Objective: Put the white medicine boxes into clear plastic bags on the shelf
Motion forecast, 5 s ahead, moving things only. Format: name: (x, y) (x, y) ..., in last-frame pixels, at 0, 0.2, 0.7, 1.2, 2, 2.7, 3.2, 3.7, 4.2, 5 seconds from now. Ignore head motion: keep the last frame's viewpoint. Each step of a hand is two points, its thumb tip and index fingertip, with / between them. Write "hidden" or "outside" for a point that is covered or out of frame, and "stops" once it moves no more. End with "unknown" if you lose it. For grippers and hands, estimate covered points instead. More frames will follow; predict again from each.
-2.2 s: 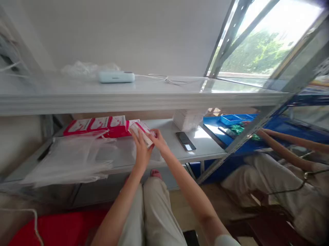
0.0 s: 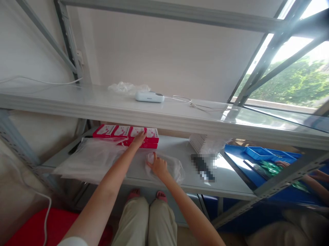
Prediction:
clear plastic bag: (167, 168) (167, 169) (170, 168) (163, 177) (167, 173) (164, 161) (168, 163) (166, 170) (164, 176) (148, 197)
left hand: (143, 142)/(148, 133) (148, 142)/(151, 132) (160, 157)/(158, 146) (158, 159)/(155, 160) (146, 148)/(143, 149) unknown
right hand: (149, 161)/(155, 153) (154, 161)/(153, 153) (172, 160)/(174, 144) (177, 165)/(171, 163) (204, 159)/(201, 155) (170, 172)/(168, 164) (171, 174)/(170, 165) (195, 181)/(192, 181) (193, 191)/(188, 181) (157, 171)/(152, 169)

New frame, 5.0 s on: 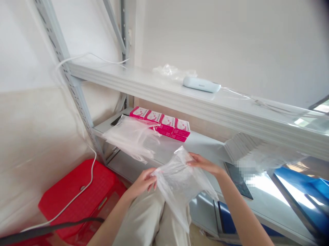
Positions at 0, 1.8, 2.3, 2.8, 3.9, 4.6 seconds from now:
clear plastic bag: hidden hidden hidden (230, 144) (203, 160) (197, 163)
stack of white and blue medicine boxes: hidden hidden hidden (224, 143) (199, 162) (199, 161)
left hand: (159, 176)/(163, 173) (188, 149)/(189, 150) (186, 151)/(188, 152) (191, 144)/(191, 142) (192, 145)/(190, 144) (192, 175)/(191, 175)

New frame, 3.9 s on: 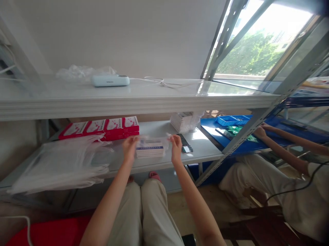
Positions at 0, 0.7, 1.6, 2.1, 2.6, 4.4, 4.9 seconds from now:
clear plastic bag: (152, 146) (150, 150) (151, 153) stops
stack of white and blue medicine boxes: (151, 148) (150, 148) (150, 148) (149, 148) (145, 144) hidden (125, 124)
left hand: (137, 139)/(136, 138) (146, 164)/(147, 164) (137, 147)/(139, 145) (131, 161)/(136, 151) (138, 151)/(136, 142) unknown
right hand: (173, 138)/(171, 137) (155, 162)/(157, 161) (163, 143)/(162, 144) (164, 150)/(160, 140) (152, 153)/(147, 137) unknown

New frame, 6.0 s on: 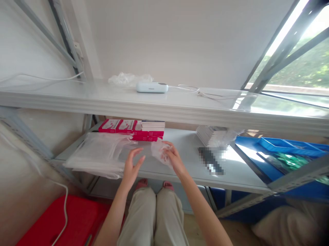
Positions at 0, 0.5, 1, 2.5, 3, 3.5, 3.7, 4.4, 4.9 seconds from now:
clear plastic bag: (161, 151) (170, 166) (168, 166) (162, 153) (163, 153) (164, 153) (164, 155) stops
left hand: (144, 157)/(143, 149) (165, 174)/(163, 169) (168, 179)/(166, 176) (150, 139)/(148, 140) (153, 157)/(151, 162) (157, 159)/(154, 161) (158, 161)/(155, 161) (154, 160)/(151, 161) (151, 159)/(147, 160)
right hand: (164, 150)/(162, 143) (177, 164)/(178, 156) (178, 168)/(179, 159) (185, 146)/(185, 142) (165, 167)/(166, 161) (164, 165)/(170, 159) (167, 167)/(172, 160) (175, 166)/(172, 164) (172, 162)/(170, 164)

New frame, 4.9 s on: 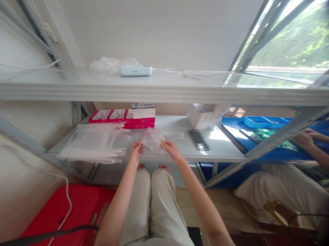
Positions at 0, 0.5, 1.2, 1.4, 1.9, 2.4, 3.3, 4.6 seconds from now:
clear plastic bag: (155, 141) (160, 143) (156, 145) (152, 147) (154, 149) (154, 153) (156, 156) (87, 144)
left hand: (143, 143)/(140, 145) (139, 149)/(137, 151) (144, 157)/(138, 158) (139, 161)/(133, 161) (143, 162)/(143, 164) (142, 163)/(143, 165) (141, 165)/(146, 168) (59, 159)/(61, 160)
right hand: (162, 143)/(161, 145) (186, 149)/(187, 149) (158, 134)/(159, 131) (159, 130)/(160, 130) (174, 140)/(171, 136) (176, 136)/(178, 139) (158, 134)/(157, 133) (86, 125)/(86, 124)

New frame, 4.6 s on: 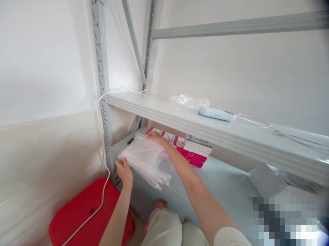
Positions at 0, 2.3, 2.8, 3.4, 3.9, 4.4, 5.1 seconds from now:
clear plastic bag: hidden hidden (221, 187) (235, 186) (223, 190) (215, 193) (216, 201)
left hand: (125, 157)/(124, 159) (214, 174)/(220, 175) (219, 178)/(218, 177) (209, 170)/(209, 162) (202, 185)/(201, 185) (199, 172)/(197, 171) (193, 192)/(199, 190)

